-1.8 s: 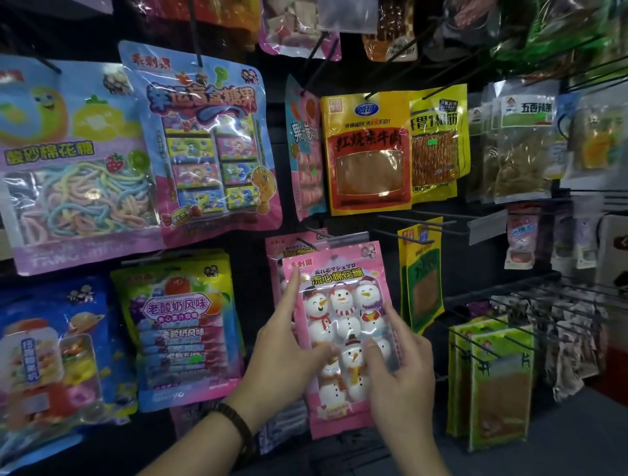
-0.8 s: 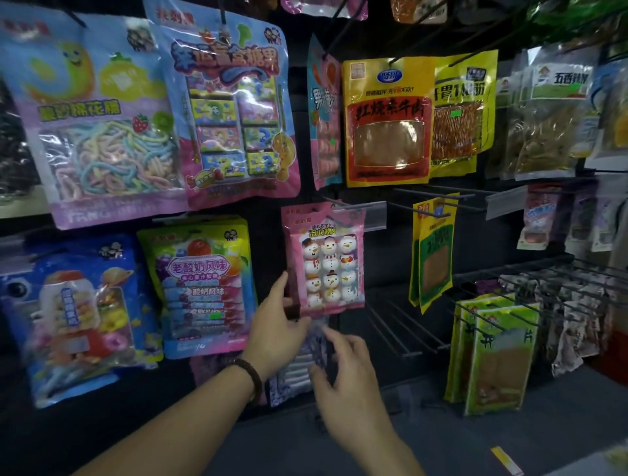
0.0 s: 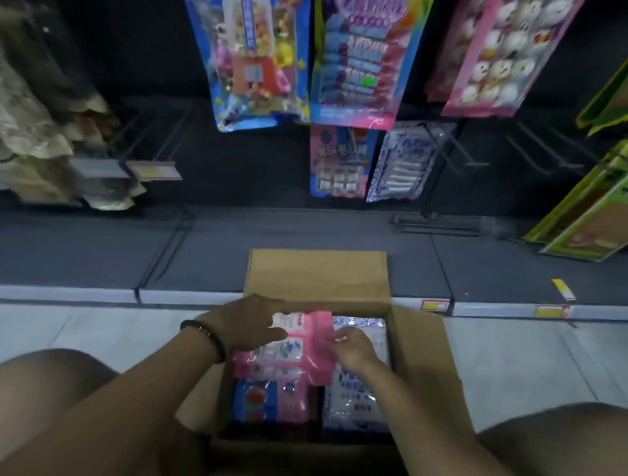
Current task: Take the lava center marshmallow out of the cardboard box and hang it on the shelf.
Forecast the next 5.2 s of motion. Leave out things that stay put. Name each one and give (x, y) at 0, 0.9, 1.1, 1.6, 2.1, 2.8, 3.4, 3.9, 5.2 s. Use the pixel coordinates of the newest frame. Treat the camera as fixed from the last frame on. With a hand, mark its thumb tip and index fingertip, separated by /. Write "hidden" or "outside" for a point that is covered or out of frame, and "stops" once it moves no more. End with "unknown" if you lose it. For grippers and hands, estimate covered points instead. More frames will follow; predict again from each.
pink snowman marshmallow bag: (286, 345) (287, 338) (292, 316) (318, 270) (323, 230) (347, 209) (464, 156) (528, 77) (513, 59)
left hand: (288, 333)/(289, 313) (270, 334)/(274, 316) (265, 315)/(265, 292) (289, 262)/(296, 253) (348, 290)/(316, 205) (317, 183)/(313, 167) (507, 102)/(533, 25) (577, 35)/outside (457, 117)/(474, 98)
right hand: (331, 344)/(328, 345) (317, 341)/(313, 336) (320, 313)/(312, 307) (358, 230)/(356, 224) (327, 224)/(323, 214) (389, 212)/(390, 149) (554, 148)/(599, 80) (610, 69)/outside (463, 154)/(480, 112)

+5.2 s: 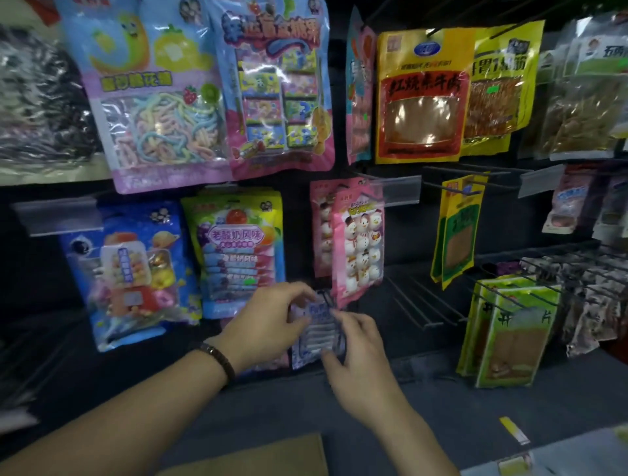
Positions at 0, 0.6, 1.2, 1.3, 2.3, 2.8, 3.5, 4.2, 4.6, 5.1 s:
pink snowman marshmallow bag: outside outside outside outside outside (172, 452) (181, 441) (343, 308) (384, 277) (380, 264)
left hand: (309, 317)/(318, 299) outside outside outside outside/(150, 453) (168, 436)/(143, 407) (167, 436)/(166, 408) (312, 292)/(323, 253) (356, 263)/(361, 213) (360, 248)/(357, 200)
right hand: (324, 348)/(329, 307) outside outside outside (226, 443)/(228, 438) (218, 419)/(221, 402) (222, 431)/(231, 360) (370, 304)/(386, 262) (411, 274)/(432, 239) (396, 276)/(410, 235)

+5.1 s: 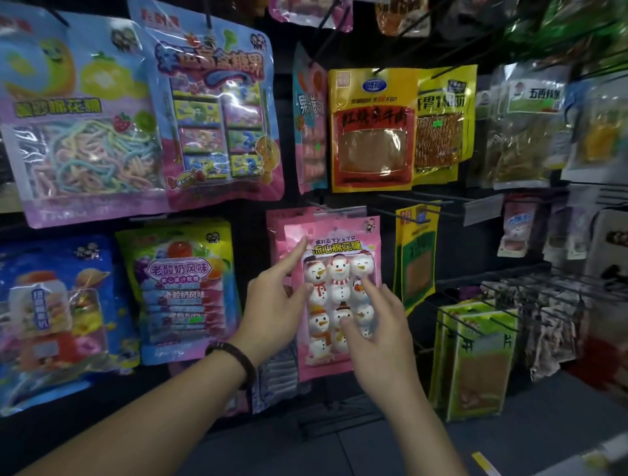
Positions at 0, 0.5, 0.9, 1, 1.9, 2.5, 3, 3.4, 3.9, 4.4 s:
pink snowman marshmallow bag: (336, 297) (319, 284) stops
left hand: (307, 283)/(302, 233) (300, 266)/(290, 223) (265, 296)/(266, 253) (246, 329)/(255, 299) outside outside outside outside outside outside
right hand: (343, 313)/(356, 269) (308, 331)/(323, 289) (287, 353)/(297, 311) (276, 370)/(282, 331) outside outside outside outside outside outside

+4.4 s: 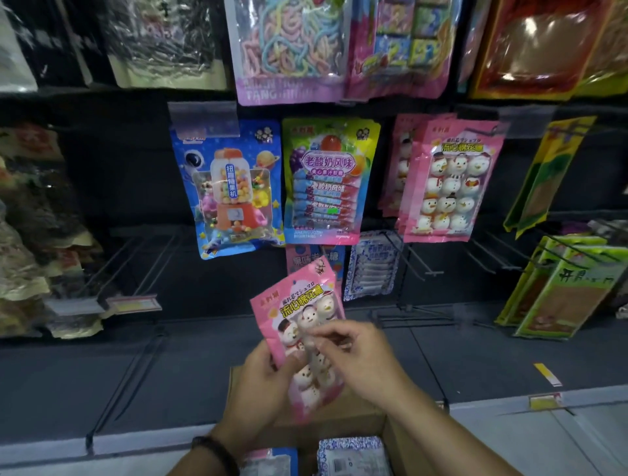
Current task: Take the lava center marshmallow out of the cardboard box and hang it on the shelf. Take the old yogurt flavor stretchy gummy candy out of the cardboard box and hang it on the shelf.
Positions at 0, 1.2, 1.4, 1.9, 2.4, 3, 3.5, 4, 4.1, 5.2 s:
pink snowman marshmallow bag: (302, 336) (480, 237) (493, 218) (492, 197) (464, 190) (460, 185) stops
blue-and-white yogurt gummy bag: (353, 458) (353, 458) (353, 458) (353, 458) (353, 458) (353, 458) (353, 458) outside outside (330, 388)
left hand: (298, 354)/(299, 342) (458, 213)/(468, 165) (473, 199)/(483, 153) (480, 186)/(487, 144) (454, 174)/(462, 138) (352, 345)/(367, 344) (311, 470)/(322, 465) (316, 470)/(331, 459) (317, 470)/(331, 457) (302, 398)/(298, 375)
right hand: (314, 337)/(307, 326) (484, 228)/(522, 182) (501, 212)/(536, 169) (493, 214)/(530, 170) (464, 229)/(489, 190) (400, 349)/(400, 351) outside outside outside (353, 385)/(347, 368)

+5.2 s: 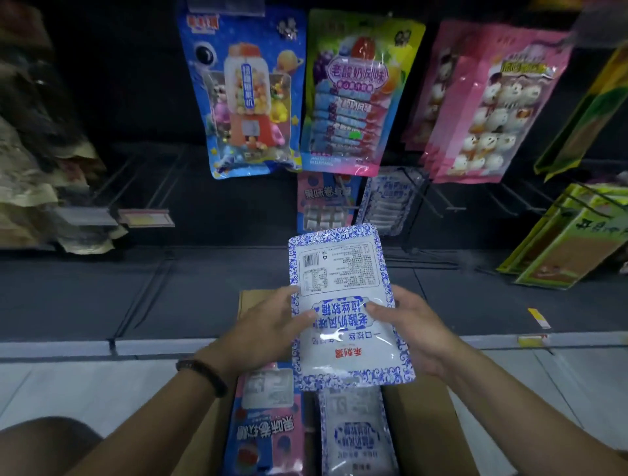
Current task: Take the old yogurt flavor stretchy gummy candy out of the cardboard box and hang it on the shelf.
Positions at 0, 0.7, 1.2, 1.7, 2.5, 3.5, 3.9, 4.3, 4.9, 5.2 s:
blue-and-white yogurt gummy bag: (346, 306) (322, 304) (333, 300) (346, 313) (447, 280) (415, 226) (406, 225) (403, 216) stops
left hand: (317, 314)/(313, 295) (302, 314)/(304, 301) (305, 290)/(270, 227) (317, 281)/(317, 270) (420, 240)/(430, 219) (399, 215)/(400, 191) (391, 206)/(395, 181) (363, 282)/(368, 275) (305, 390)/(306, 365) (301, 389)/(295, 366)
right hand: (365, 308)/(360, 294) (352, 308)/(353, 263) (358, 293)/(358, 288) (369, 292)/(388, 242) (470, 257)/(481, 222) (427, 249)/(434, 231) (412, 261)/(416, 245) (402, 293)/(404, 286) (347, 436)/(334, 408) (328, 447)/(308, 415)

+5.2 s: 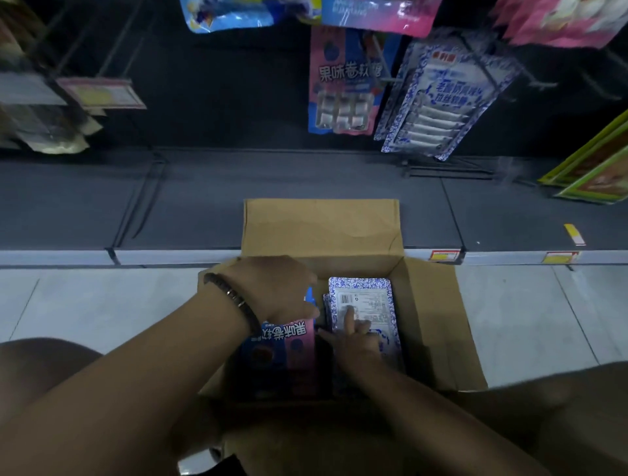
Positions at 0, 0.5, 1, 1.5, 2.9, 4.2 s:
blue-and-white yogurt gummy bag: (363, 329) (359, 329) (383, 272) (346, 257) (480, 192) (517, 139)
left hand: (319, 307)/(311, 282) (303, 305)/(288, 285) (331, 273)/(318, 231) (335, 246)/(344, 181) (479, 100)/(458, 135) (479, 103)/(479, 120)
right hand: (340, 349)/(320, 322) (386, 338)/(383, 302) (413, 266)/(413, 210) (362, 228)/(349, 217) (535, 125)/(535, 139) (569, 107)/(557, 116)

